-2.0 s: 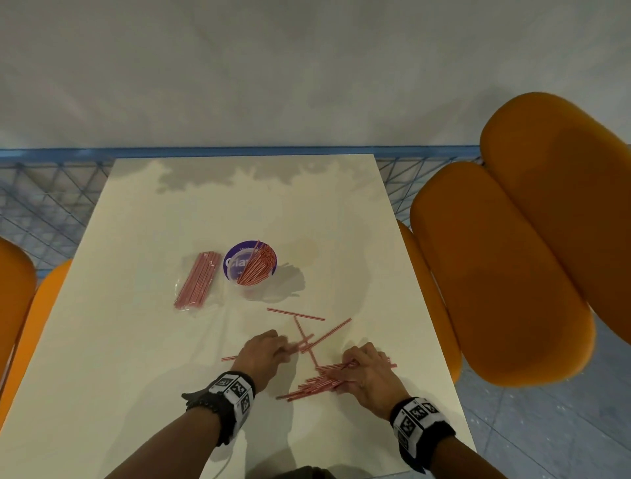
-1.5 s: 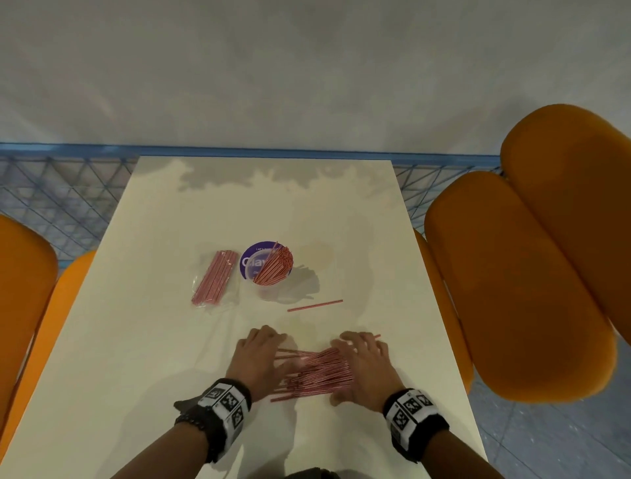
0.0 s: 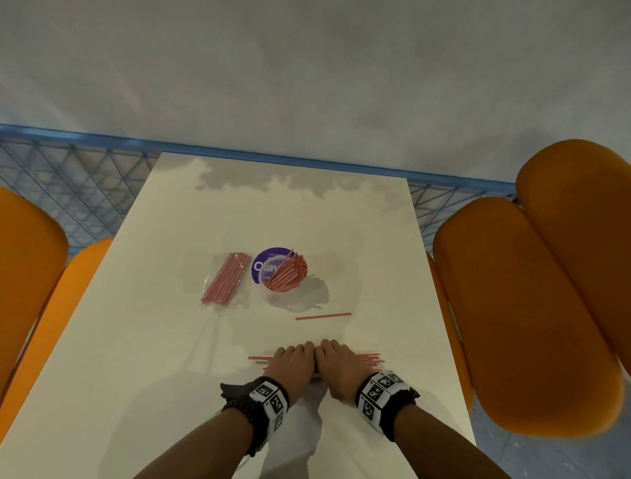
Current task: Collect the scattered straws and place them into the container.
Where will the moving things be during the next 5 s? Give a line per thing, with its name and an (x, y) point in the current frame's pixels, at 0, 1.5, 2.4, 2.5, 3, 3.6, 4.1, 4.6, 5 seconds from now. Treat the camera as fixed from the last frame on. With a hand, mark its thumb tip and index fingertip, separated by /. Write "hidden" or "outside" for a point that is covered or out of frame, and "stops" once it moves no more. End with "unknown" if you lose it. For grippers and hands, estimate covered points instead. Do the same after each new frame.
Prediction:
large bunch of red straws: (315, 362) (325, 287) (274, 322) (279, 321) (273, 348) (285, 264) (280, 278) (290, 272) (288, 272)
left hand: (308, 362)/(309, 352) (240, 294)/(282, 318) (231, 282)/(292, 297) (229, 283)/(292, 299) (272, 361)/(240, 382) (280, 289)/(264, 252) (289, 298)/(278, 259) (289, 299)/(275, 252) (277, 350)/(272, 339)
right hand: (332, 373)/(317, 351) (297, 238)/(321, 287) (234, 267)/(258, 320) (242, 259)/(266, 315) (259, 295)/(263, 323) (295, 225)/(306, 243) (282, 254)/(281, 261) (301, 243)/(305, 249) (325, 320)/(323, 320)

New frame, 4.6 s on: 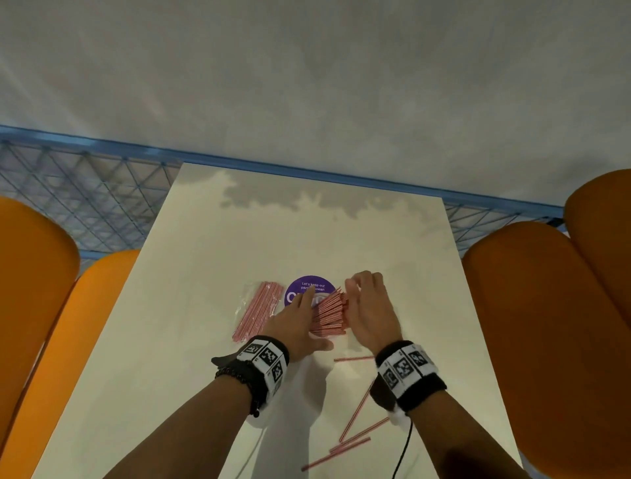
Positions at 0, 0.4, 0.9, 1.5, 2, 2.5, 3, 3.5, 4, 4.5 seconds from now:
small bunch of red straws: (352, 431) (352, 431) (352, 444) hidden hidden (342, 408) (359, 425) (317, 445) (318, 391) (327, 309)
left hand: (333, 345)/(314, 288) (323, 407)/(315, 391) (343, 444)/(342, 415) (332, 455)/(331, 441) outside/(326, 444) (338, 404)/(336, 414) (311, 361)/(349, 390) (298, 364)/(360, 405) (328, 391)/(296, 423) (331, 344)/(311, 283)
right hand: (350, 284)/(351, 288) (367, 363)/(365, 363) (358, 452)/(364, 440) (370, 453)/(358, 431) outside/(358, 454) (360, 424)/(354, 414) (322, 423)/(323, 424) (371, 376)/(364, 438) (325, 379)/(339, 409) (331, 293)/(341, 289)

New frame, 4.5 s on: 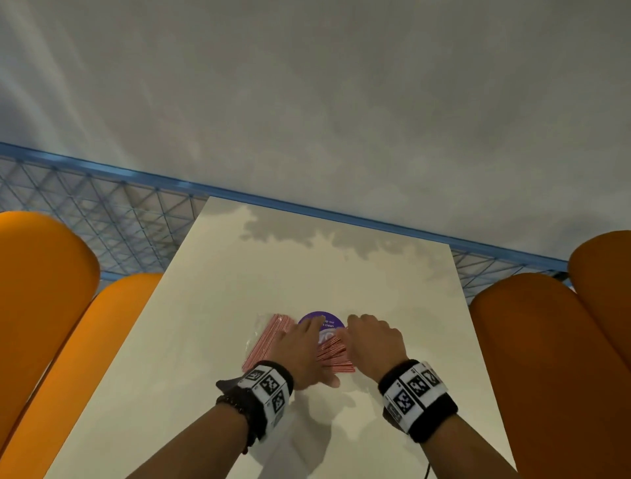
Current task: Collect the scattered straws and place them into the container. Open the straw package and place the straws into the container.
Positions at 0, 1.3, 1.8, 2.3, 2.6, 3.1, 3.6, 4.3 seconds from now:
clear plastic straw bag: (266, 339) (280, 344) (278, 379) (345, 391) (363, 438) outside outside outside
packet bundle of red straws: (267, 339) (280, 344) (277, 383) (350, 407) (371, 467) outside outside outside
left hand: (340, 381)/(323, 318) (278, 345)/(266, 350) (281, 374)/(267, 378) outside/(324, 429) (323, 443)/(333, 444) (368, 374)/(370, 372) (294, 338)/(281, 374) (352, 404)/(340, 434)
right hand: (343, 330)/(353, 326) (332, 437)/(332, 428) (288, 386)/(297, 367) (344, 367)/(315, 364) (365, 374)/(322, 376) (331, 446)/outside (429, 396)/(378, 453) (325, 458)/(324, 473)

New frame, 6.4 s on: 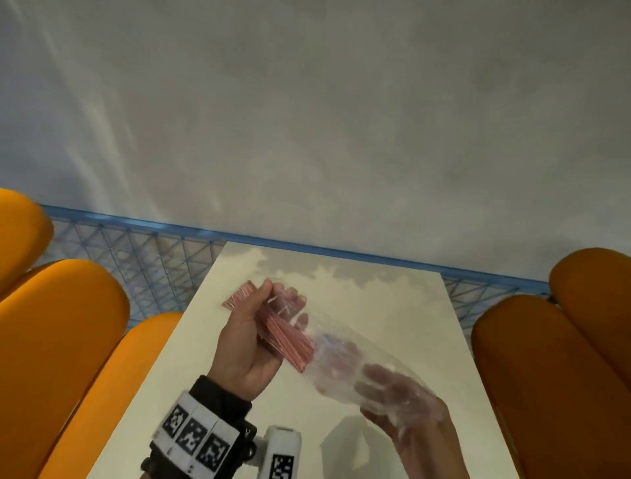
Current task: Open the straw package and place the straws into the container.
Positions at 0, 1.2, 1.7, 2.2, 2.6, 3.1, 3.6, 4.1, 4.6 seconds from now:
clear plastic straw bag: (330, 358) (367, 330) (377, 333) (343, 274) (327, 431) (320, 437) (311, 444) stops
packet bundle of red straws: (272, 327) (354, 405) (355, 413) (368, 412) (482, 461) (421, 466) (360, 451) (347, 383) (338, 336)
left hand: (272, 281)/(278, 291) (386, 254)/(392, 287) (398, 322)/(374, 341) (351, 264)/(358, 296) (302, 406)/(300, 406) outside (361, 459)/outside (357, 439)/(351, 444) (328, 382)/(309, 352)
right hand: (382, 370)/(391, 349) (357, 398)/(339, 383) (348, 419)/(346, 406) (371, 396)/(371, 414) (496, 444)/(486, 452) (428, 415)/(444, 454) (389, 374)/(358, 396) (349, 394)/(362, 426) (349, 308)/(359, 322)

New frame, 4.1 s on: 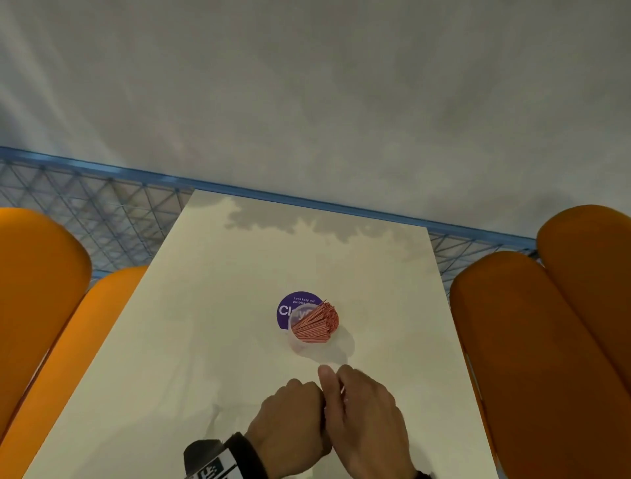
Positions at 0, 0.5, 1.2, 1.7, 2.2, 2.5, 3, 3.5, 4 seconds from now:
clear plastic straw bag: (272, 437) (272, 437) (272, 437) (272, 437) (272, 437) (272, 437) (272, 437) (272, 437) (239, 345)
packet bundle of red straws: (321, 353) (313, 301) (306, 327) (305, 325) (305, 323) (303, 326) (306, 324) (314, 316) (314, 316)
left hand: (329, 413)/(323, 418) (303, 346)/(283, 314) (319, 343)/(308, 304) (322, 346)/(309, 308) (324, 343)/(309, 302) (323, 345)/(307, 302) (324, 348)/(305, 299) (273, 363)/(269, 364) (243, 394)/(236, 396)
right hand: (320, 372)/(334, 403) (327, 270)/(338, 286) (306, 316)/(305, 311) (307, 306)/(309, 305) (306, 303)/(311, 308) (306, 302)/(309, 295) (307, 295)/(311, 289) (296, 410)/(303, 385) (263, 346)/(272, 342)

